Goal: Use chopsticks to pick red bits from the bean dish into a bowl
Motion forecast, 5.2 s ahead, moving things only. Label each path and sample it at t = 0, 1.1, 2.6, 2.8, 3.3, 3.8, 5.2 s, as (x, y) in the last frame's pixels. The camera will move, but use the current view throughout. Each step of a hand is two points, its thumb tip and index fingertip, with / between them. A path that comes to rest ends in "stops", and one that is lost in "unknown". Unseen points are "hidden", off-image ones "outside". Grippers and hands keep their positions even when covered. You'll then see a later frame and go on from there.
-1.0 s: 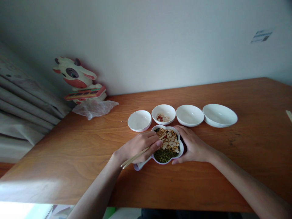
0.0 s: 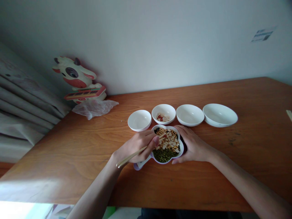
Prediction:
wooden chopsticks: (141, 151) (134, 143) (143, 152) (144, 151) (147, 153) (151, 160) (149, 160)
left hand: (157, 140)/(156, 149) (145, 129)/(151, 136) (161, 138)/(158, 149) (162, 138)/(159, 149) (164, 141)/(160, 151) (166, 148)/(162, 154) (165, 147)/(163, 154)

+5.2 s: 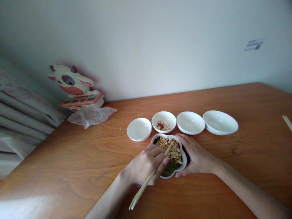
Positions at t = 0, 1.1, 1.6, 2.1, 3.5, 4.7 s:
wooden chopsticks: (151, 175) (151, 170) (148, 157) (151, 167) (151, 167) (147, 164)
left hand: (168, 160)/(165, 166) (166, 155)/(163, 165) (161, 143)/(165, 155) (165, 148)/(164, 161) (164, 150)/(162, 161) (162, 147)/(161, 160)

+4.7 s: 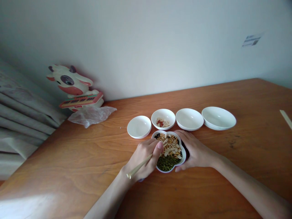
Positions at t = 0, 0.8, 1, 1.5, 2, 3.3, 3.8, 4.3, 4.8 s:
left hand: (162, 143)/(161, 156) (164, 144)/(163, 155) (164, 144)/(162, 155) (163, 144)/(163, 152) (163, 144)/(161, 154) (159, 141)/(157, 154) (160, 143)/(158, 153) (159, 142)/(158, 152) (161, 149)/(158, 158)

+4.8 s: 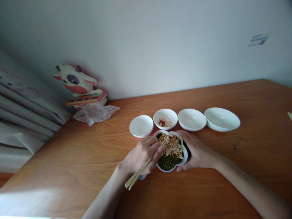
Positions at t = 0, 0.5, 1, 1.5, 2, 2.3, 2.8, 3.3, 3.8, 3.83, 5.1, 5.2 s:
wooden chopsticks: (148, 162) (148, 166) (145, 159) (145, 156) (146, 153) (149, 159) (135, 145) (136, 146) (142, 154) (142, 154) (142, 163) (144, 163)
left hand: (162, 148)/(160, 157) (163, 151)/(159, 159) (162, 144)/(162, 155) (162, 140)/(160, 152) (159, 137)/(160, 150) (165, 141)/(166, 151) (148, 132)/(152, 148) (151, 136)/(152, 152) (157, 144)/(159, 163) (159, 146)/(159, 164) (163, 153)/(158, 163) (164, 154)/(158, 163)

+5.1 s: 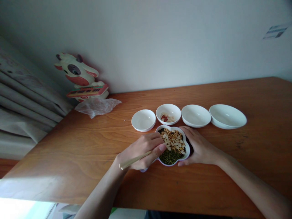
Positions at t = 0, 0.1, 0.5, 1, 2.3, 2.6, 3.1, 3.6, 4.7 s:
wooden chopsticks: (144, 156) (146, 156) (148, 161) (149, 160) (148, 158) (147, 156) (142, 147) (149, 124) (136, 139)
left hand: (166, 147)/(160, 157) (167, 148)/(160, 157) (170, 152)/(163, 160) (170, 153)/(162, 160) (167, 150)/(165, 159) (164, 148)/(163, 157) (156, 135)/(160, 144) (162, 112)/(160, 125) (156, 136)/(148, 146)

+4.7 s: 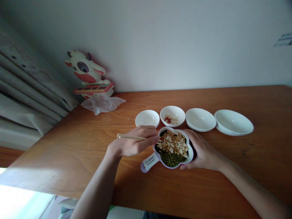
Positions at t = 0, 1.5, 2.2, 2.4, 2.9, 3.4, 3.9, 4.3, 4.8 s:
wooden chopsticks: (141, 139) (145, 138) (141, 134) (144, 122) (144, 120) (136, 132) (135, 128) (136, 129) (138, 132)
left hand: (160, 137)/(151, 146) (164, 135)/(157, 148) (159, 125)/(158, 138) (164, 114)/(162, 128) (158, 110)/(159, 123) (150, 125)/(149, 143) (148, 120)/(146, 141) (149, 121)/(150, 140) (152, 124)/(151, 144)

